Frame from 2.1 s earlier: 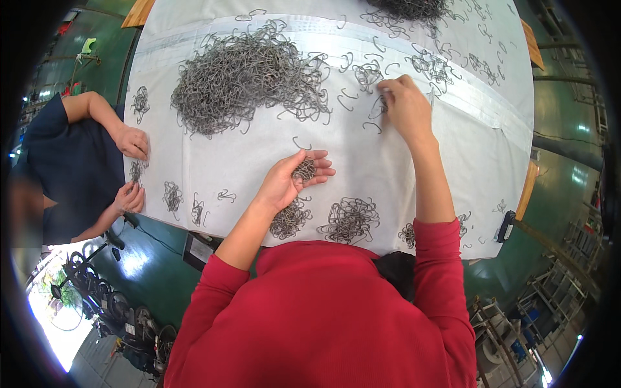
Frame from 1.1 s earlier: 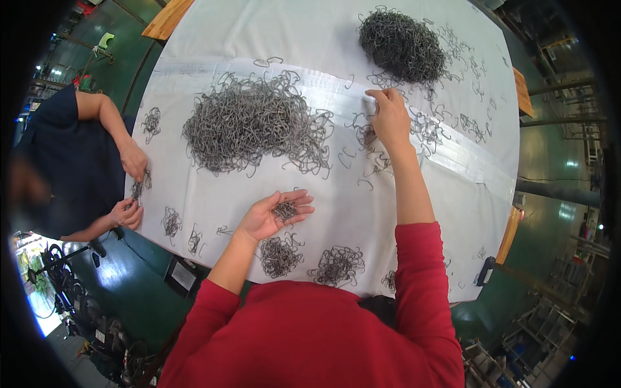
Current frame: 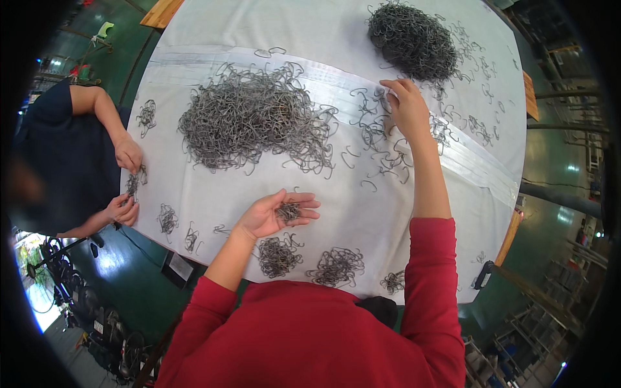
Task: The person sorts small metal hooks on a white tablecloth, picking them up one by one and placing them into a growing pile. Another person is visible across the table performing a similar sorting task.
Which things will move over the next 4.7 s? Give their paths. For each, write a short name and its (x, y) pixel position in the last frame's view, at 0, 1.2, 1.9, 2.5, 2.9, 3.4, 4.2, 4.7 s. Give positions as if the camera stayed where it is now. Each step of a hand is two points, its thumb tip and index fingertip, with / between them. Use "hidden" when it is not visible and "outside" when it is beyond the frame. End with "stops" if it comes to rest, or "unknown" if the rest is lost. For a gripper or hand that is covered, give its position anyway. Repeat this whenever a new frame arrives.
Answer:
small bunch of metal hooks: (288, 210) (289, 210) (289, 210) (290, 208) (307, 204) (307, 205) (304, 192) (304, 188)
left hand: (282, 187)/(312, 197) (283, 188)/(312, 197) (283, 186)/(312, 196) (282, 186)/(311, 192) (302, 182)/(327, 184) (301, 181)/(310, 197) (299, 171)/(312, 186) (292, 169)/(304, 177)
right hand: (392, 96)/(383, 86) (380, 118)/(377, 110) (374, 152)/(375, 141) (374, 123)/(378, 123) (388, 157)/(391, 151) (355, 199)/(353, 191) (420, 181)/(418, 179) (417, 183)/(417, 179)

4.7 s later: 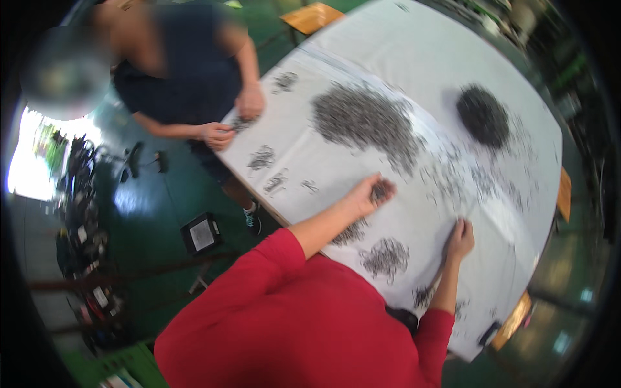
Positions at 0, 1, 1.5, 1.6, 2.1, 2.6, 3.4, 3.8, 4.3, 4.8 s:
small bunch of metal hooks: (381, 191) (387, 209) (386, 198) (387, 199) (387, 202) (377, 194) (381, 220) (386, 218) stops
left hand: (379, 174)/(385, 182) (393, 189)/(409, 203) (392, 180)/(406, 191) (392, 180)/(407, 190) (391, 182)/(403, 193) (383, 178)/(389, 184) (388, 203)/(398, 217) (395, 202)/(405, 220) stops
right hand: (462, 221)/(462, 220) (435, 190)/(439, 188) (432, 186)/(437, 186) (431, 187)/(436, 187) (418, 195)/(423, 188) (439, 209)/(444, 199) (456, 214)/(457, 208) (443, 200)/(445, 199) (451, 211)/(460, 200) (454, 209)/(460, 201)

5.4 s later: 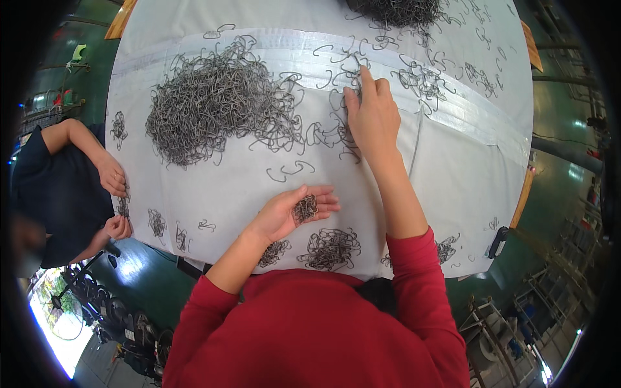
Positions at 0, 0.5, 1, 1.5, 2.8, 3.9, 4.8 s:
small bunch of metal hooks: (306, 208) (306, 209) (305, 208) (305, 209) (332, 186) (288, 194) (293, 192)
single metal hook: hidden hidden hidden hidden (396, 135) (368, 186) (368, 186)
left hand: (305, 183)/(330, 190) (306, 184)/(332, 192) (304, 185)/(329, 193) (304, 185)/(330, 192) (330, 161)/(357, 164) (282, 171)/(306, 173) (287, 168)/(314, 169)
right hand: (345, 96)/(355, 78) (367, 97)/(380, 74) (344, 81)/(360, 57) (413, 108)/(417, 97) (402, 133)/(406, 129) (383, 163)/(384, 158) (353, 143)/(354, 138)

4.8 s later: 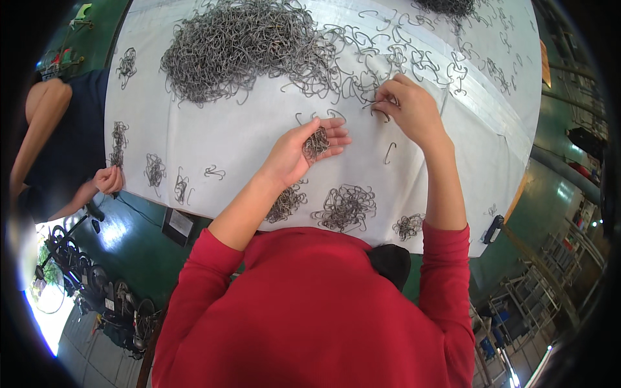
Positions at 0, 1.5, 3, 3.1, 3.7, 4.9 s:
small bunch of metal hooks: (316, 143) (322, 144) (373, 116) (370, 116) (356, 114) (333, 120)
left hand: (314, 117)/(340, 123) (322, 112)/(339, 122) (371, 87)/(388, 96) (368, 86)/(385, 95) (354, 84)/(374, 93) (328, 89)/(348, 97)
right hand: (383, 104)/(385, 99) (388, 100)/(391, 98) (446, 79)/(452, 72) (450, 76)/(458, 70) (454, 75)/(455, 76) (425, 73)/(422, 65)

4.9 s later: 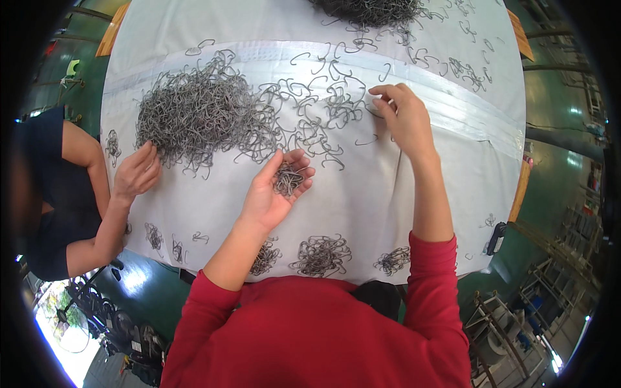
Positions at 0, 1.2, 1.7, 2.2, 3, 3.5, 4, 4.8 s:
small bunch of metal hooks: (287, 179) (251, 201) (254, 196) (254, 192) (251, 254) hidden hidden hidden
left hand: (276, 151)/(298, 153) (236, 179)/(257, 175) (240, 177)/(262, 170) (239, 172)/(260, 164) (249, 244)/(247, 241) (283, 240)/(280, 215) (289, 247)/(291, 231) (313, 236)/(326, 220)
right hand: (376, 104)/(373, 95) (348, 116)/(351, 110) (362, 118)/(361, 111) (338, 233)/(334, 224) (363, 154)/(361, 139) (369, 161)/(365, 146) (383, 146)/(387, 130) (311, 89)/(326, 63)

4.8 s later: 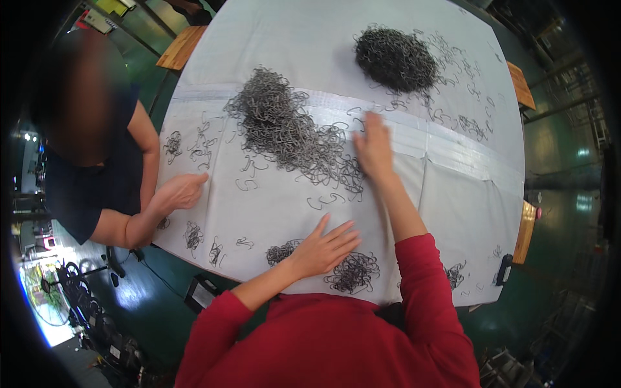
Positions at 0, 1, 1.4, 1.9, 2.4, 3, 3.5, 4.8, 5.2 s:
dark tangled clump of metal hooks: (395, 60) (384, 63) (379, 65) (411, 82) (425, 131) (433, 139) (443, 153) (475, 152) (446, 138)
large pile of gray metal hooks: (279, 126) (269, 114) (266, 117) (271, 115) (274, 124) stops
left hand: (346, 256)/(359, 241) (321, 149)/(327, 128) (331, 149)/(338, 131) (327, 121)/(326, 104) (342, 172)/(346, 155) (344, 173)/(348, 156) (347, 171)/(349, 153) (330, 157)/(338, 139) (331, 159)/(328, 137)
right hand: (354, 136)/(367, 117) (393, 64)/(385, 37) (389, 63)/(378, 38) (419, 72)/(406, 53) (434, 117)/(425, 98) (436, 132)/(438, 114) (468, 144)/(470, 124) (498, 151)/(503, 137) (473, 133)/(477, 117)

